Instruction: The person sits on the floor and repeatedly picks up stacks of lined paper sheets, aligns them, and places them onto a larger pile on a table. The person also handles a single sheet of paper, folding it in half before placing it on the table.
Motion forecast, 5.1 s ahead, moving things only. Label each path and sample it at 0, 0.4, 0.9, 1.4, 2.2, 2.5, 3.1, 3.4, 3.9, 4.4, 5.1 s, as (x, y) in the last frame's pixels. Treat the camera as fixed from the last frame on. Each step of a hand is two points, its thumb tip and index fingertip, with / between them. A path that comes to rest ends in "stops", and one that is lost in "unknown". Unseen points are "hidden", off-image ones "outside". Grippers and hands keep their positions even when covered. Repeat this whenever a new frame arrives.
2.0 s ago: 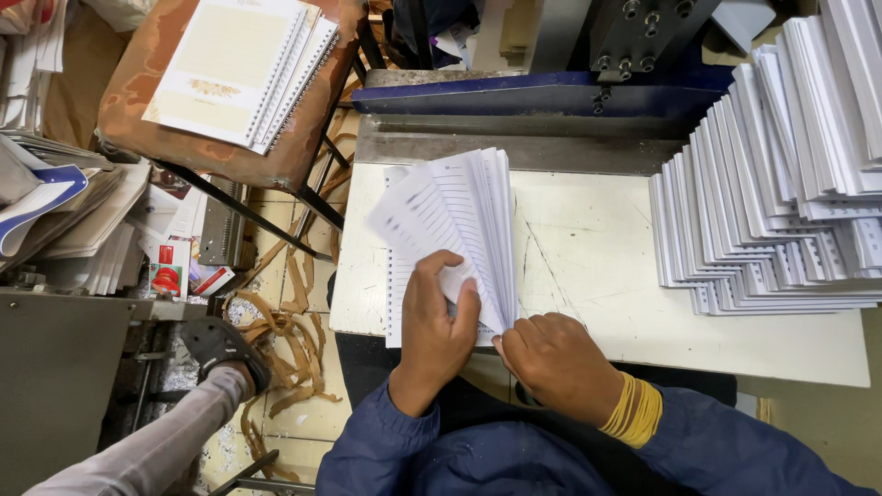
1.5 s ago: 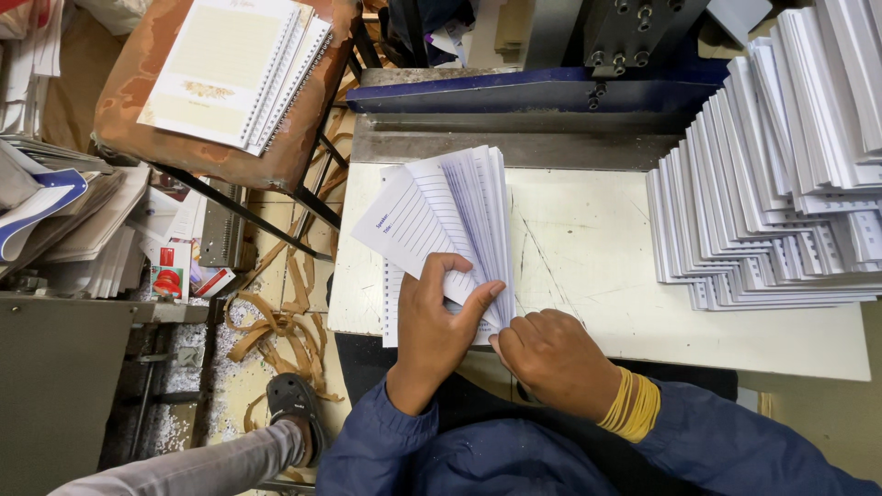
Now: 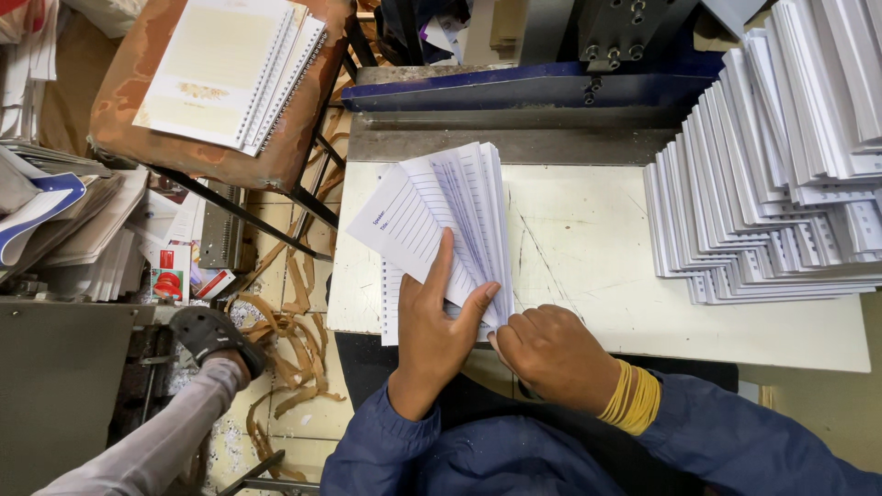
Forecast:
left hand: (492, 294)/(443, 238) (487, 294)/(429, 237) (513, 304)/(450, 245) (512, 303)/(447, 245) (509, 298)/(448, 241) (519, 297)/(448, 235) (523, 301)/(462, 245) (521, 302)/(458, 246) (523, 297)/(464, 246) (518, 296)/(458, 240) (434, 308)/(462, 263)

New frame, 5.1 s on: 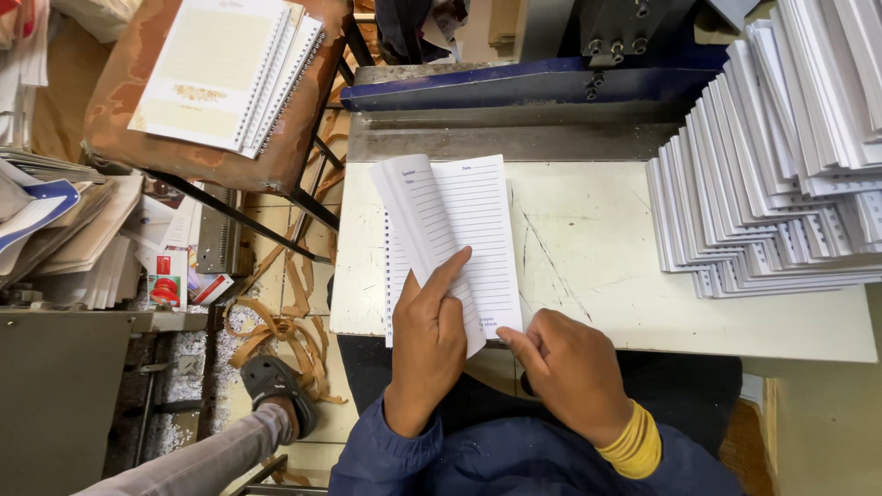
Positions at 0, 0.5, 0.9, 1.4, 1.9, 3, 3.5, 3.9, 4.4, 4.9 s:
stack of lined punched sheets: (430, 237) (439, 231) (439, 225) stops
left hand: (440, 306)/(466, 259) (445, 298)/(455, 250) (504, 292)/(447, 242) (499, 292)/(443, 241) (512, 297)/(455, 244) (513, 301)/(452, 248) (507, 298)/(451, 248) (469, 296)/(449, 250) (507, 298)/(461, 251) (500, 294)/(454, 250)
right hand: (506, 340)/(544, 357) (503, 338)/(523, 357) stops

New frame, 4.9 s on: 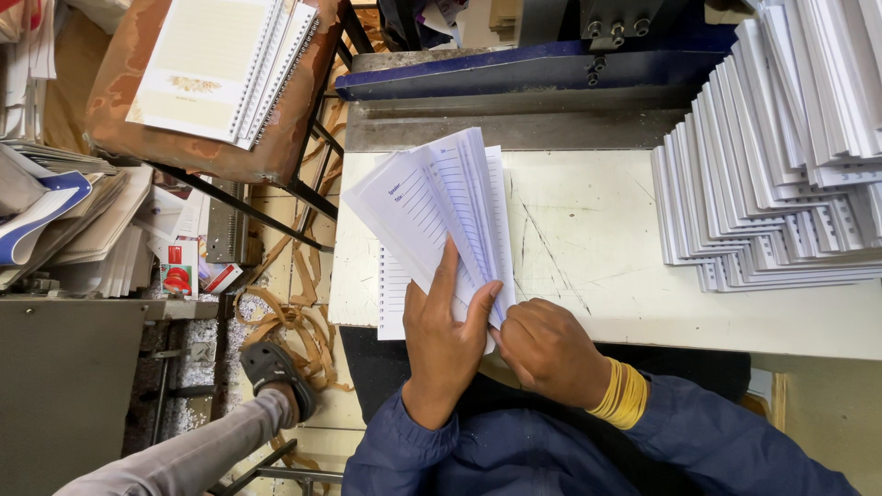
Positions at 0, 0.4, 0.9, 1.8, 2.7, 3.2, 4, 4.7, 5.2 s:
stack of lined punched sheets: (433, 218) (443, 234) (474, 261) (653, 285) (585, 221) stops
stack of lined punched sheets: (444, 255) (444, 255) (444, 255) (444, 255) (444, 255) (444, 255) (394, 248) (395, 234) (396, 230)
left hand: (493, 292)/(448, 247) (480, 296)/(394, 243) (393, 293)/(379, 231) (555, 312)/(569, 292) (546, 266)/(529, 231) (485, 392)/(479, 340) (309, 313)/(300, 281) (418, 266)/(425, 254) (444, 275)/(411, 252)
right hand: (496, 337)/(520, 358) (479, 283)/(480, 257) (587, 288)/(570, 287) (658, 308)/(654, 293) (654, 292)/(659, 267) (586, 314)/(588, 282) (465, 316)/(494, 325) (472, 324)/(487, 341) (461, 326)/(484, 341)

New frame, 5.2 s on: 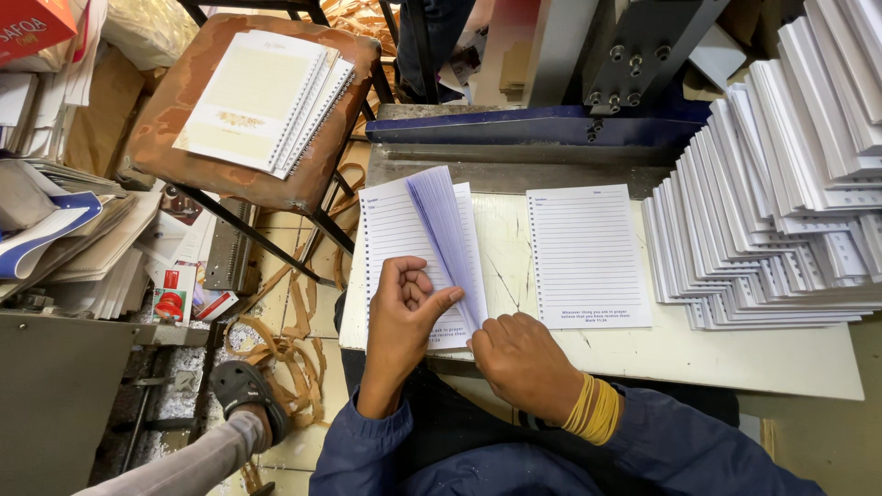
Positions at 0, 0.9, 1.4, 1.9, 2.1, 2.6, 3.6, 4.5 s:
left hand: (461, 298)/(429, 275) (454, 294)/(420, 272) (465, 299)/(442, 295) (462, 299)/(417, 252) (461, 301)/(389, 242) (462, 299)/(396, 242) (482, 308)/(427, 258) (473, 306)/(421, 247)

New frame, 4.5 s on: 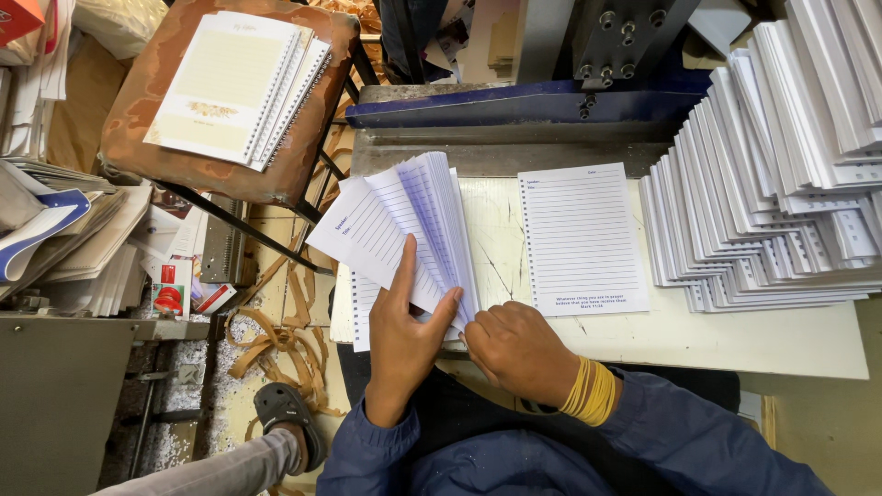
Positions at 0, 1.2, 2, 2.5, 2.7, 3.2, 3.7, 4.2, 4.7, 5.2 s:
left hand: (460, 301)/(405, 241) (468, 299)/(417, 256) (481, 300)/(426, 253) (476, 297)/(423, 250) (471, 296)/(422, 247) (480, 306)/(422, 255) (478, 299)/(418, 249) (441, 304)/(416, 255) (475, 297)/(423, 251) (467, 295)/(416, 247)

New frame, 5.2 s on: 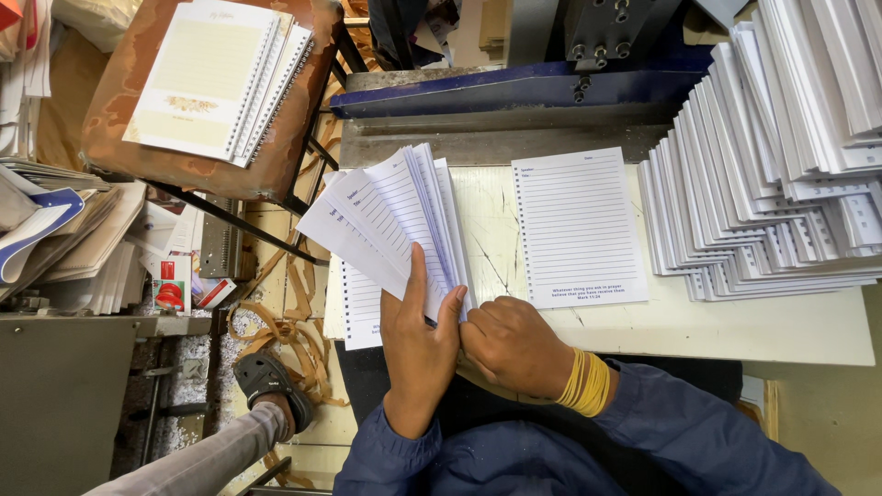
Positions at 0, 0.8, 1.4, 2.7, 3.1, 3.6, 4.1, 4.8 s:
left hand: (460, 293)/(407, 244) (465, 302)/(411, 257) (458, 300)/(412, 257) (469, 298)/(412, 250) (465, 297)/(411, 251) (453, 296)/(430, 253) (467, 297)/(414, 252) (458, 300)/(414, 257)
right hand: (460, 346)/(479, 348) (453, 350)/(485, 355) (454, 349)/(486, 353) (460, 347)/(477, 348) (460, 346)/(478, 351) (460, 343)/(479, 349) (454, 345)/(475, 349) (460, 355)/(470, 302)

